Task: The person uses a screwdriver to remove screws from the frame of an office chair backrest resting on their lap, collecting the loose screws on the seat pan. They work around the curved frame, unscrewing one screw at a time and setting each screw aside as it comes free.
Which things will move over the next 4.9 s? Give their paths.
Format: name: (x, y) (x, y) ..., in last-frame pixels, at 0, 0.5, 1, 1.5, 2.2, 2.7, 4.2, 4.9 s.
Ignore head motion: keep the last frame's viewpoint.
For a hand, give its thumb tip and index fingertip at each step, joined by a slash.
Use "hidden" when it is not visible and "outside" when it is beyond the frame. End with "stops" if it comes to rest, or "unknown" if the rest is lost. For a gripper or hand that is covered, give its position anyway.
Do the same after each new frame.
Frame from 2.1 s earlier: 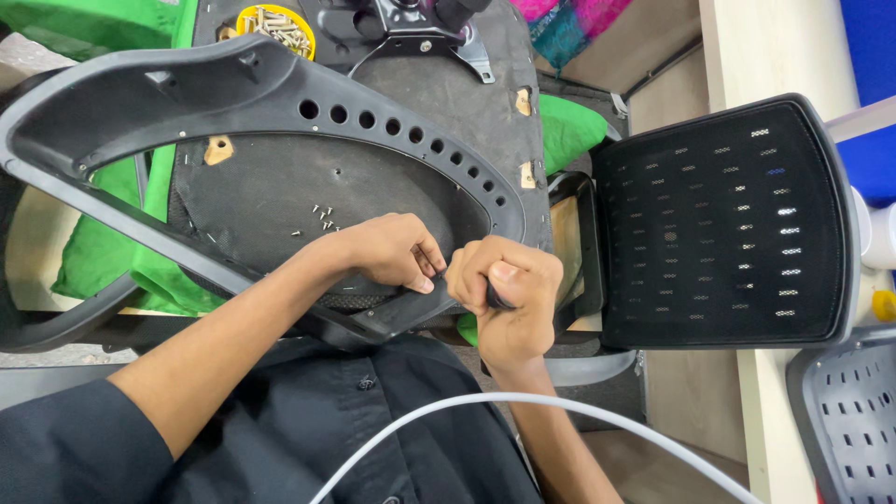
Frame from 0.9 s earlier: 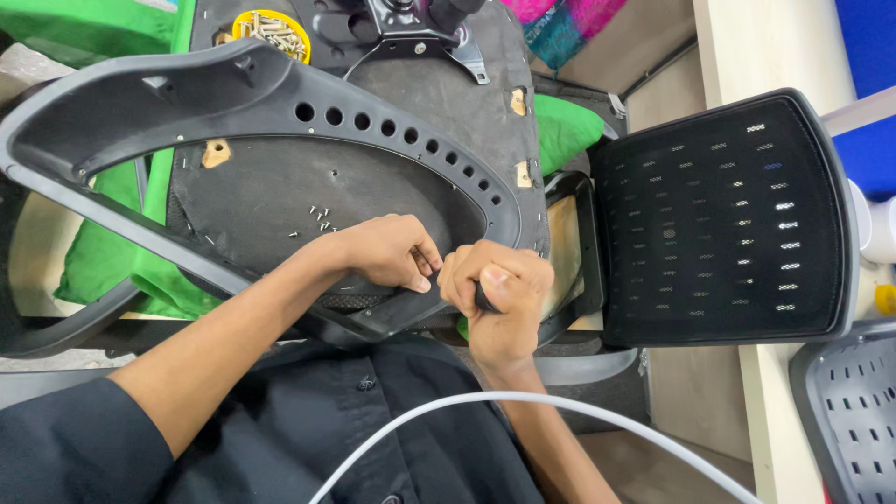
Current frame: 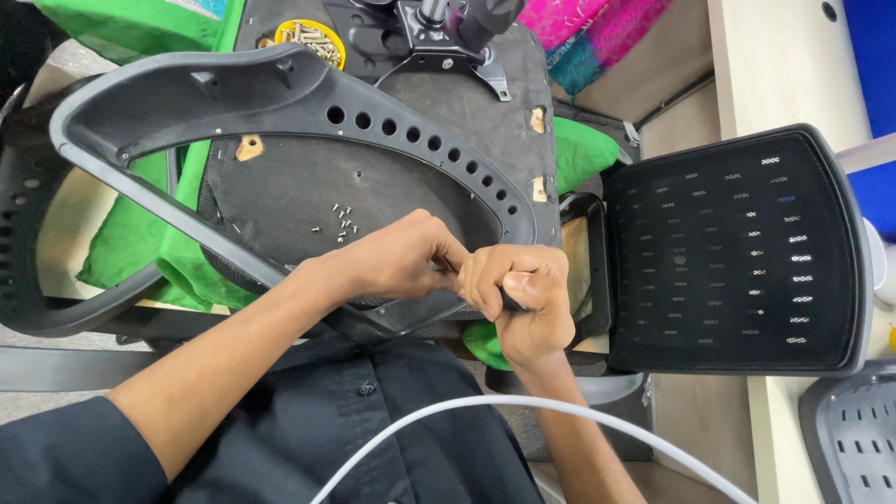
black and red screwdriver: (508, 295) (508, 276) (511, 296) (510, 286) (496, 259) (507, 283) (515, 282) (516, 261)
left hand: (456, 289)/(478, 277) (467, 294)/(473, 271) (461, 295)/(477, 278) (464, 302)/(488, 269) (479, 307)/(469, 261) (444, 302)/(459, 265) (458, 293)/(479, 276) (474, 302)/(477, 271)
right hand: (520, 284)/(495, 309) (527, 251)/(499, 264) (501, 295)/(479, 308) (500, 302)/(492, 316) (524, 242)/(500, 244) (500, 289)/(478, 303) (527, 296)/(495, 307) (534, 268)/(498, 261)

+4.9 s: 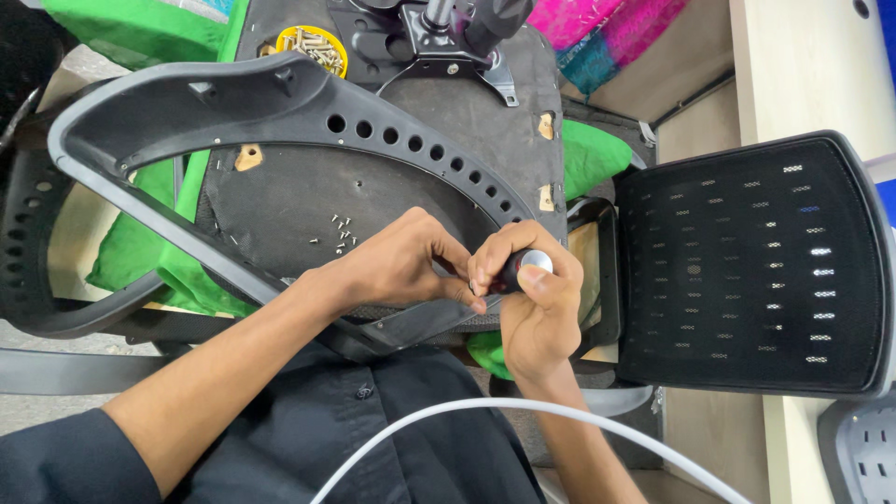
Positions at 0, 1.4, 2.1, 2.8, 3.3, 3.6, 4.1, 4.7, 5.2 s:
black and red screwdriver: (518, 270) (510, 300) (500, 293) (487, 292) (491, 299) (491, 300) (483, 290) (492, 283) (493, 288)
left hand: (476, 309)/(480, 278) (454, 310)/(468, 302) (455, 311)/(467, 293) (451, 317)/(458, 291) (451, 317)/(452, 292) (451, 319)/(447, 297) (465, 311)/(462, 295) (459, 318)/(461, 291) (468, 331)/(476, 285)
right hand: (535, 278)/(499, 270) (522, 310)/(475, 307) (457, 308)/(464, 272) (484, 315)/(459, 280) (506, 315)/(461, 288) (517, 312)/(464, 291) (477, 317)/(439, 267) (476, 310)/(486, 279) (473, 313)/(463, 274)

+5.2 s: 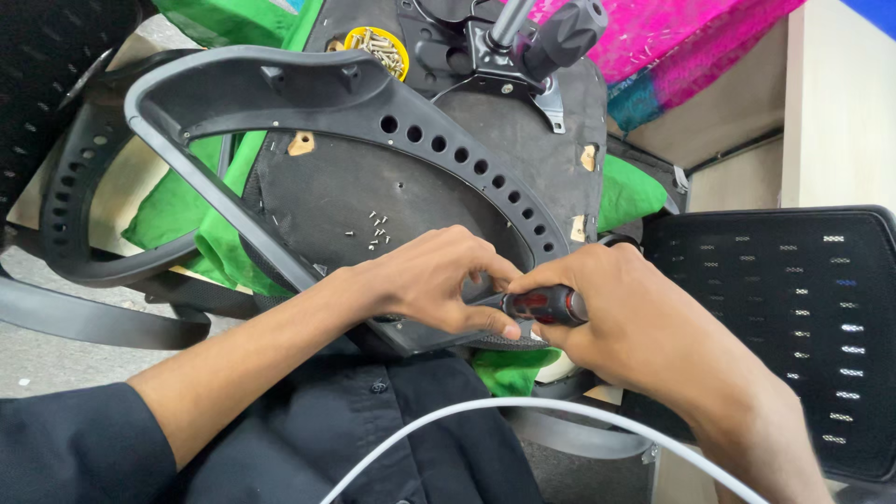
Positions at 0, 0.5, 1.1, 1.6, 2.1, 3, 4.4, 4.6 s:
black and red screwdriver: (540, 304) (550, 300) (545, 300) (547, 295) (532, 298) (535, 285) (495, 299) (509, 312)
left hand: (507, 342)/(518, 298) (507, 326)/(533, 292) (521, 330)/(530, 293) (527, 330)/(507, 289) (524, 331)/(513, 287) (524, 331)/(498, 276) (471, 314)/(472, 302) (467, 313)/(474, 301)
right hand: (519, 325)/(511, 286) (530, 338)/(551, 307) (530, 320)/(531, 285) (551, 312)/(512, 288) (566, 322)/(509, 304) (534, 308)/(538, 295) (554, 310)/(513, 302) (537, 325)/(484, 295)

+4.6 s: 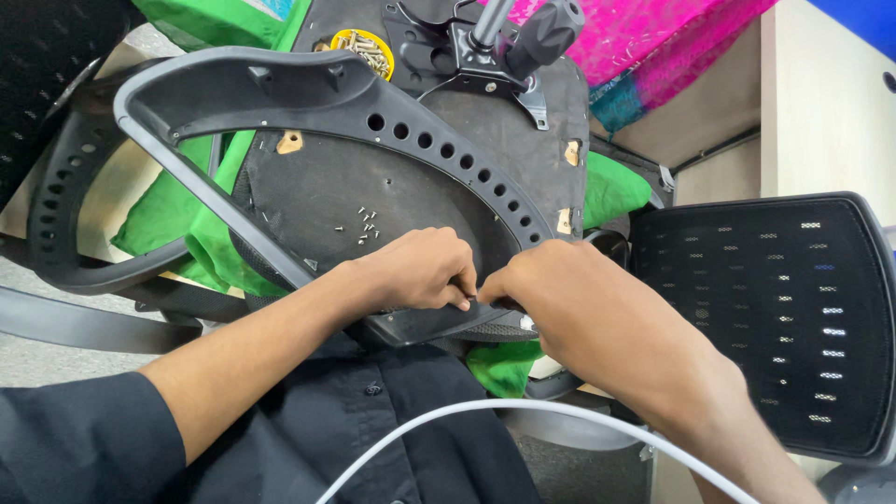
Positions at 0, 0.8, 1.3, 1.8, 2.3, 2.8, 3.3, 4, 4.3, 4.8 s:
black and red screwdriver: (504, 302) (513, 298) (524, 289) (518, 296) (550, 286) (537, 287) (519, 290) (517, 298) (529, 302) (550, 269)
right hand: (531, 314)/(479, 287) (507, 319)/(494, 288) (534, 310)/(507, 273) (531, 311)/(491, 282) (508, 298)/(534, 263) (500, 296)/(513, 275) (501, 305)/(495, 276) (523, 325)/(497, 288) (559, 318)/(500, 295) (509, 290)/(531, 262)

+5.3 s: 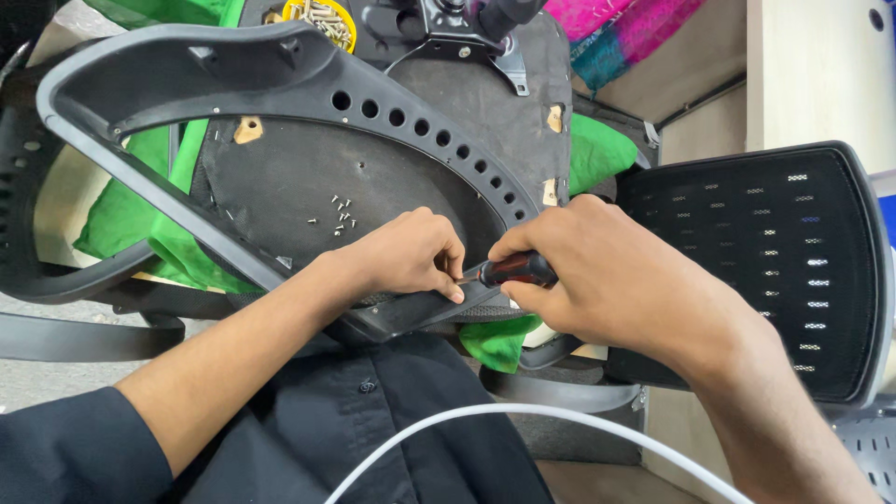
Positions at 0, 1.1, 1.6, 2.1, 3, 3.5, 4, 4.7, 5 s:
black and red screwdriver: (514, 269) (505, 283) (522, 277) (510, 274) (531, 268) (523, 278) (510, 279) (501, 281) (500, 288)
left hand: (454, 300)/(450, 279) (457, 306)/(458, 282) (449, 304)/(459, 273) (435, 302)/(463, 275) (438, 286)/(464, 274) stops
right hand: (500, 289)/(495, 264) (458, 322)/(466, 276) (521, 296)/(504, 261) (528, 272)/(485, 264) (500, 276)/(514, 242) (508, 301)/(501, 261) (490, 298)/(493, 262) (487, 307)/(464, 281) (490, 315)/(463, 298)

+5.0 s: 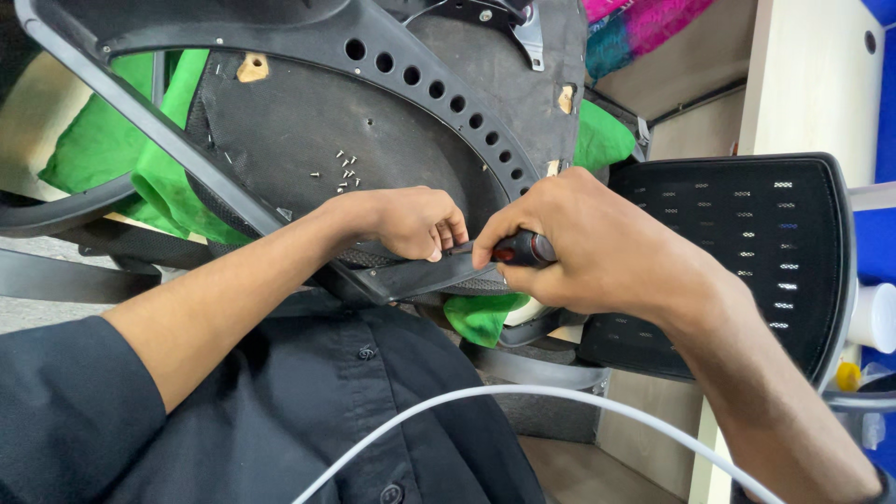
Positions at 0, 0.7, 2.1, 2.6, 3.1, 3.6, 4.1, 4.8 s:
black and red screwdriver: (515, 249) (534, 261) (506, 245) (516, 241) (521, 238) (527, 235) (512, 238) (513, 247)
left hand: (433, 255)/(459, 243) (431, 252)/(459, 239) (426, 251)/(454, 241) (425, 251)/(453, 240) (452, 261)/(468, 246) (454, 259)/(468, 247) (448, 260)/(461, 242) (442, 269)/(457, 243)
right hand: (503, 276)/(475, 257) (564, 288)/(524, 290) (503, 260)/(482, 234) (534, 264)/(484, 241) (544, 265)/(486, 237) (496, 257)/(510, 231) (497, 263)/(492, 230) (520, 271)/(478, 241)

